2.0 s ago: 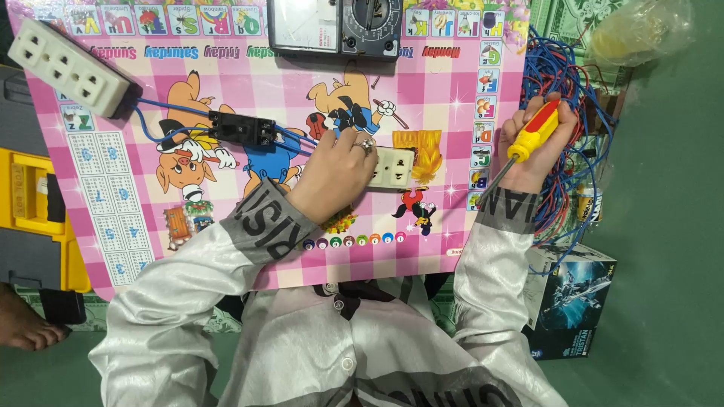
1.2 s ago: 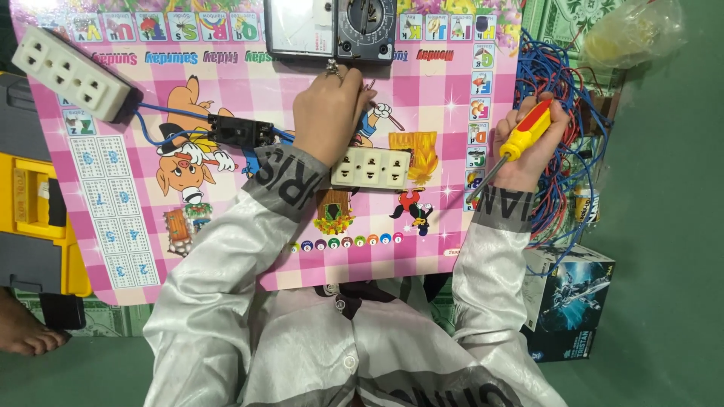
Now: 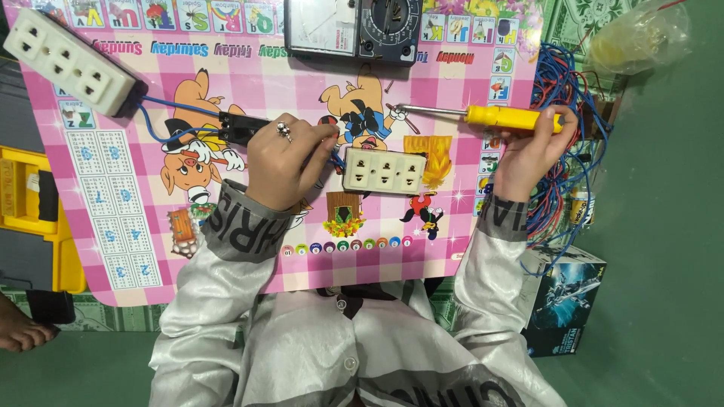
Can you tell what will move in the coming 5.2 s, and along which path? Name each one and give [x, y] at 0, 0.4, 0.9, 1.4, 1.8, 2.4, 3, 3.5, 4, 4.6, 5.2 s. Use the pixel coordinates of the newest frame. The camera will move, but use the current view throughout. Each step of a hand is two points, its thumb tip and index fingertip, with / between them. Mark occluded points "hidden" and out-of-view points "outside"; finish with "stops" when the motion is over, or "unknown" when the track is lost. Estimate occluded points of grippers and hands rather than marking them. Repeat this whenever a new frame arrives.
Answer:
yellow and red screwdriver: [491, 116] [452, 118] [444, 115] [433, 120] [428, 116] [432, 121] stops
cream socket cover: [384, 172] [384, 172] [385, 171] [387, 171] [387, 170] [387, 171] [388, 171] [383, 172] [384, 176] [525, 105] [464, 81]
left hand: [334, 138]/[336, 132] [366, 187]/[360, 137] [365, 195]/[368, 144] [361, 191]/[369, 144] [360, 193]/[369, 140] [360, 192]/[360, 145] [357, 194]/[359, 143] [354, 188]/[358, 138] [352, 197]/[361, 145] [361, 192]/[362, 144] [353, 204]/[337, 137]
right hand: [552, 111]/[554, 110] [494, 117]/[513, 111] [467, 125]/[491, 110] [413, 129]/[415, 125] [396, 132]/[402, 124] [367, 131]/[374, 125] [408, 102]/[410, 82] [381, 191]/[376, 168] [384, 197]/[375, 183] [515, 135]/[565, 95] [476, 128]/[499, 92]

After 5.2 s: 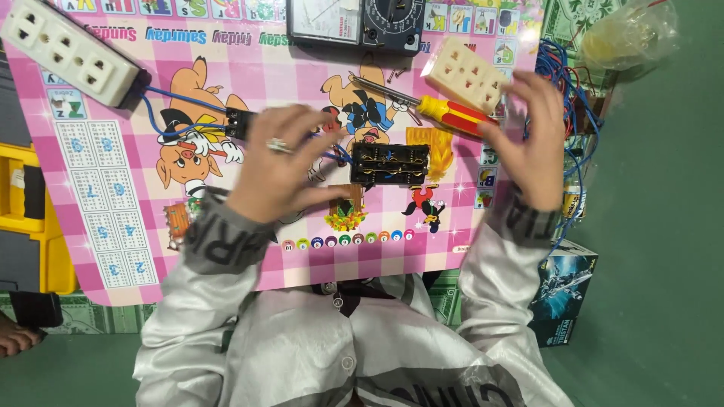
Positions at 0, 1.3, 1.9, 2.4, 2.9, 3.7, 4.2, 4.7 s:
yellow and red screwdriver: [446, 113] [472, 116] [494, 164] [528, 129] [553, 117] [548, 115] [537, 115] [528, 124]
black socket base: [389, 164] [420, 181] stops
black circuit breaker: [244, 124] [305, 155] [308, 165] stops
white three-outlet socket box: [72, 54] [132, 79] [121, 99] stops
analog multimeter: [355, 20] [355, 20] [355, 20] [355, 20] [353, 13] hidden hidden [43, 27]
left hand: [358, 198]/[341, 130] [317, 165]/[309, 134] [329, 179]/[311, 144] [320, 160]/[304, 122] [325, 62]/[327, 4] unknown
right hand: [479, 122]/[502, 85] [529, 141]/[528, 121] [589, 173]/[569, 162] [601, 132]/[579, 106] [611, 122]/[581, 109] [605, 116]/[574, 109] [597, 116]/[563, 107] [593, 121]/[549, 110]

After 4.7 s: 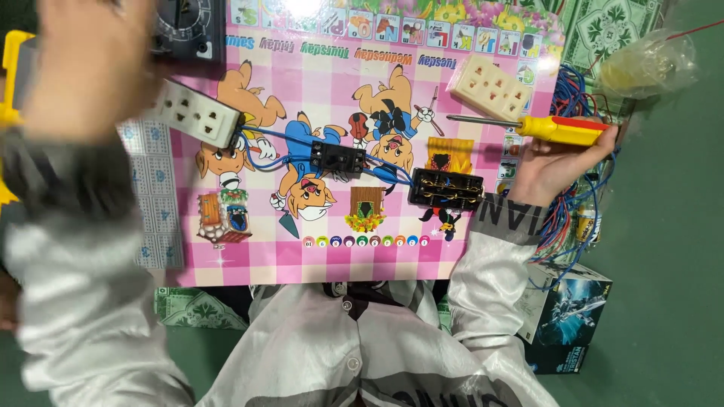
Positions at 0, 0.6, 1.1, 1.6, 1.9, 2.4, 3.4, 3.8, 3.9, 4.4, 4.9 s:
yellow and red screwdriver: [551, 129] [521, 155] [500, 176] [438, 176] [446, 149] [448, 166] [450, 174] [445, 180] [454, 177] [453, 188] [465, 174]
black socket base: [446, 189] [470, 189] [486, 153] [486, 153] [486, 153] [486, 153] [486, 153] [486, 153] [486, 153] [486, 153] hidden
black circuit breaker: [337, 161] [368, 168] [373, 166] stops
white three-outlet socket box: [192, 112] [227, 121] [233, 121] stops
left hand: [158, 88]/outside [362, 177]/[370, 150] stops
right hand: [613, 134]/[570, 123] [597, 153]/[574, 145] [545, 187]/[559, 166] [425, 200]/[459, 169] [453, 159]/[465, 135] [457, 197]/[464, 188] [496, 200]/[485, 189] [450, 217]/[451, 215] [446, 209]/[464, 207] [448, 205]/[476, 202] [474, 196]/[490, 182]

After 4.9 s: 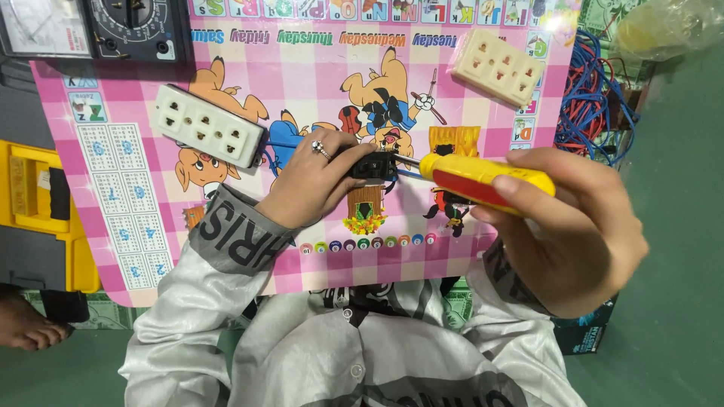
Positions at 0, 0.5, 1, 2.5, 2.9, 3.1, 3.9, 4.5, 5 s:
yellow and red screwdriver: [469, 179] [460, 188] [451, 215] [443, 253] [431, 242] [434, 246] [443, 241] [438, 252] [442, 245]
black circuit breaker: [369, 165] [370, 165] [369, 174] [355, 203] stops
white three-outlet socket box: [208, 127] [208, 127] [208, 127] [210, 152] [210, 161] stops
left hand: [359, 175]/[369, 146] [359, 171]/[369, 145] [368, 182]/[369, 152] [347, 220]/[352, 189] stops
right hand: [481, 202]/[500, 189] [457, 212]/[481, 203] [436, 226]/[476, 211] [419, 272]/[466, 239] [407, 244]/[454, 231] [433, 237]/[460, 240] [423, 261]/[487, 213] [421, 271]/[469, 227] [459, 267]/[470, 255]

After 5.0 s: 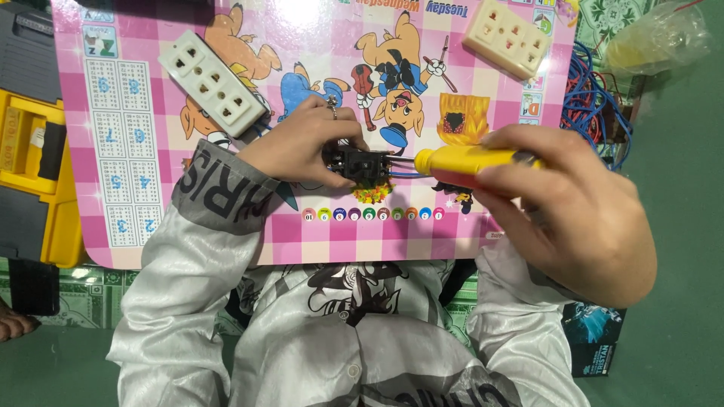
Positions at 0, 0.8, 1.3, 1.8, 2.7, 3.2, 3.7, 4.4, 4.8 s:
yellow and red screwdriver: [462, 166] [450, 181] [455, 181] [466, 178] [461, 174] [458, 161] [453, 189] [457, 172] [448, 166]
left hand: [351, 186]/[359, 154] [352, 186]/[358, 154] [159, 48]/[104, 17] [212, 50]/[130, 25] [376, 181]/[374, 148] stops
right hand: [480, 193]/[495, 170] [448, 194]/[469, 167] [455, 187]/[480, 164] [447, 210]/[485, 152] [441, 213]/[486, 145] [446, 181]/[480, 158] [442, 202]/[470, 193] [452, 177]/[484, 164] [453, 190]/[493, 169]

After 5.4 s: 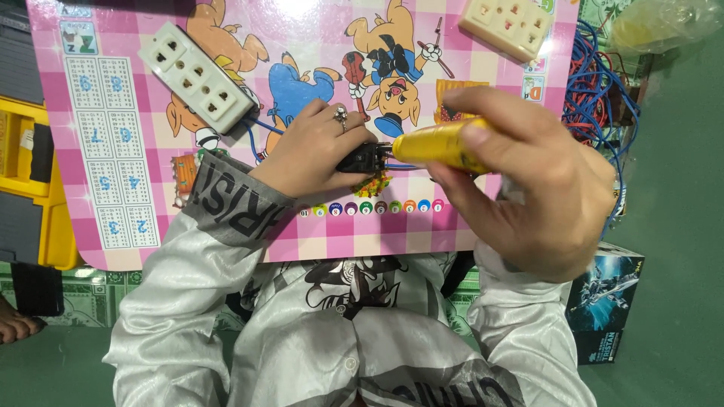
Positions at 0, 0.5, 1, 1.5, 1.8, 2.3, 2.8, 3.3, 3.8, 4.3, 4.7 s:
yellow and red screwdriver: [436, 146] [439, 168] [459, 175] [454, 179] [455, 178] [446, 164] [460, 187] [461, 169] [473, 171] [461, 170] [458, 162]
right hand: [428, 156]/[461, 142] [423, 182]/[450, 141] [435, 206]/[482, 156] [447, 197]/[476, 165] [439, 191]/[479, 160] [448, 187]/[468, 185] [442, 202]/[506, 166] [483, 194]/[509, 153] [472, 192]/[518, 138] [456, 189]/[488, 157] [468, 176]/[488, 164]

